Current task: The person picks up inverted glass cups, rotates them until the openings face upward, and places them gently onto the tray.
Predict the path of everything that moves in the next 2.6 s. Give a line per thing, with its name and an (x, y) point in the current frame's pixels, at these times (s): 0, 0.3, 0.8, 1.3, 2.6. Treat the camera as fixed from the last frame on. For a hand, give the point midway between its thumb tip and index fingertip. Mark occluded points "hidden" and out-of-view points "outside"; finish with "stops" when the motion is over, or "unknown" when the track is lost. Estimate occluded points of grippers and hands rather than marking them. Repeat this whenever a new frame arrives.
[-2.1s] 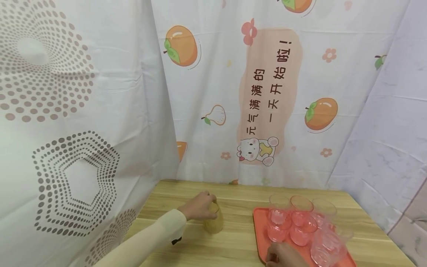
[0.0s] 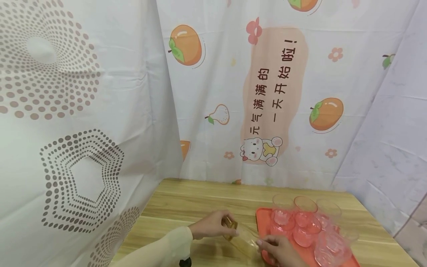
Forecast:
amber glass cup: (244, 238) (247, 237) (251, 236) (268, 239) (294, 247)
left hand: (235, 231) (236, 235) (237, 248) (245, 256) (262, 264)
right hand: (257, 247) (258, 243) (262, 247) (275, 252) (297, 264)

